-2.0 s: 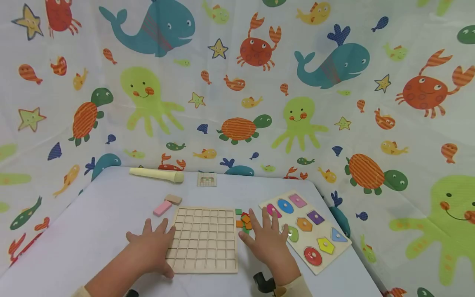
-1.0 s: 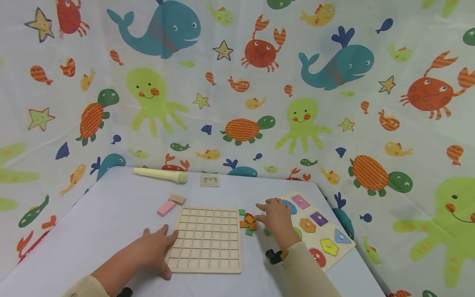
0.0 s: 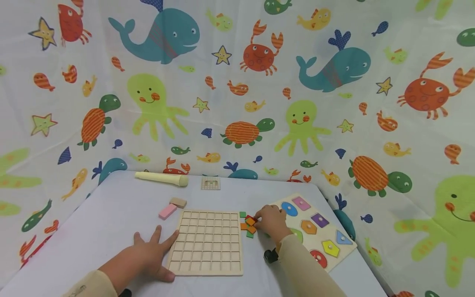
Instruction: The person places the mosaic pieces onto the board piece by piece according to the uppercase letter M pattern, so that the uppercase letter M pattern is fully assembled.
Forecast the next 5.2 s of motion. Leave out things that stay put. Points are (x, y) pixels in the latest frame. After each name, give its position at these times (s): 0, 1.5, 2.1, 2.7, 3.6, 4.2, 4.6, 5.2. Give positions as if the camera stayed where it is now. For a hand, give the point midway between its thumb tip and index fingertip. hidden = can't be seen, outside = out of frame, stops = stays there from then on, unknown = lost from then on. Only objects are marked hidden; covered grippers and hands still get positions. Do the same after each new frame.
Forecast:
red mosaic piece: (250, 218) (249, 218) (249, 222) (247, 222) (225, 217) (202, 221) (195, 223) (192, 223)
left hand: (170, 257) (172, 248) stops
right hand: (249, 225) (248, 221) (242, 222) (243, 225) (220, 222) (196, 226) (189, 228) (186, 228)

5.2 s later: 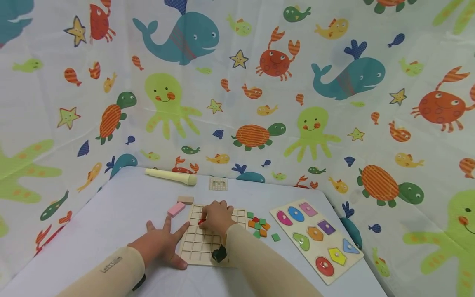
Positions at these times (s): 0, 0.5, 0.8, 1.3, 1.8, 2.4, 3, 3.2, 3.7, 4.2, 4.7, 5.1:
right hand: (195, 226) (195, 226) (196, 226) (196, 226) (195, 221) (224, 213) (249, 225) (253, 230) (253, 237) stops

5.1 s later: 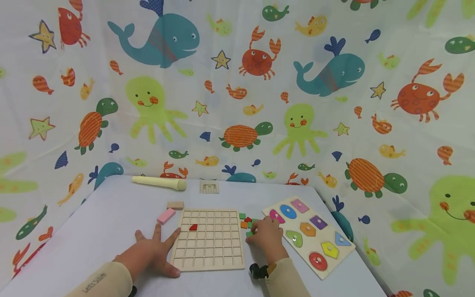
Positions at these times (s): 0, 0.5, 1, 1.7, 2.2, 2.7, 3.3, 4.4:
green square mosaic piece: (249, 234) (239, 226) (225, 222) (208, 223) (201, 225) stops
right hand: (244, 238) (234, 229) (220, 225) (203, 229) (195, 231) (195, 232) (196, 230) (245, 222)

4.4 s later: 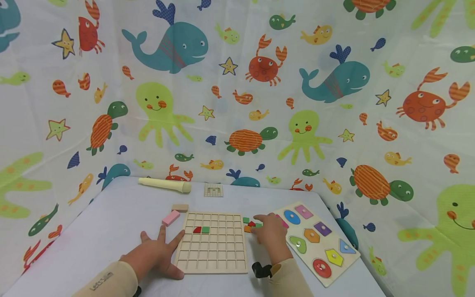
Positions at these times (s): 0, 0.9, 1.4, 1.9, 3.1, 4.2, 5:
orange square mosaic piece: hidden (260, 239) (259, 239) (255, 235) (231, 232) (215, 229) (214, 228)
right hand: (249, 225) (256, 245) (255, 243) (249, 240) (224, 236) (210, 235) (208, 233)

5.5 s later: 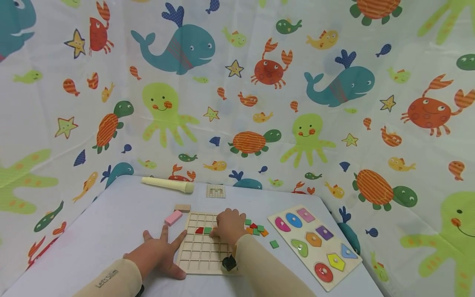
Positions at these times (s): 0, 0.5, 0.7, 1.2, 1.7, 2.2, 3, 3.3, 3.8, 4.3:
right hand: (209, 233) (208, 234) (207, 233) (209, 234) (210, 233) (212, 232) (218, 230) (236, 228) (258, 231) (255, 233)

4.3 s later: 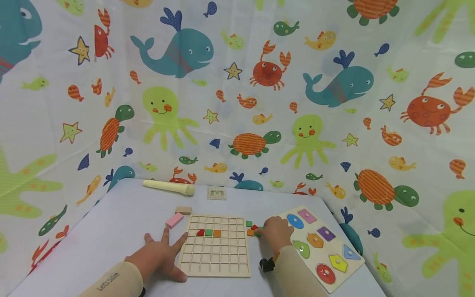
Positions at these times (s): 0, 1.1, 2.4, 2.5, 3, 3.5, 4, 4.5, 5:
green square mosaic piece: (260, 229) (260, 230) (247, 225) (245, 225) (234, 229) (224, 232) stops
right hand: (256, 234) (258, 234) (240, 233) (236, 234) (226, 237) (220, 237) stops

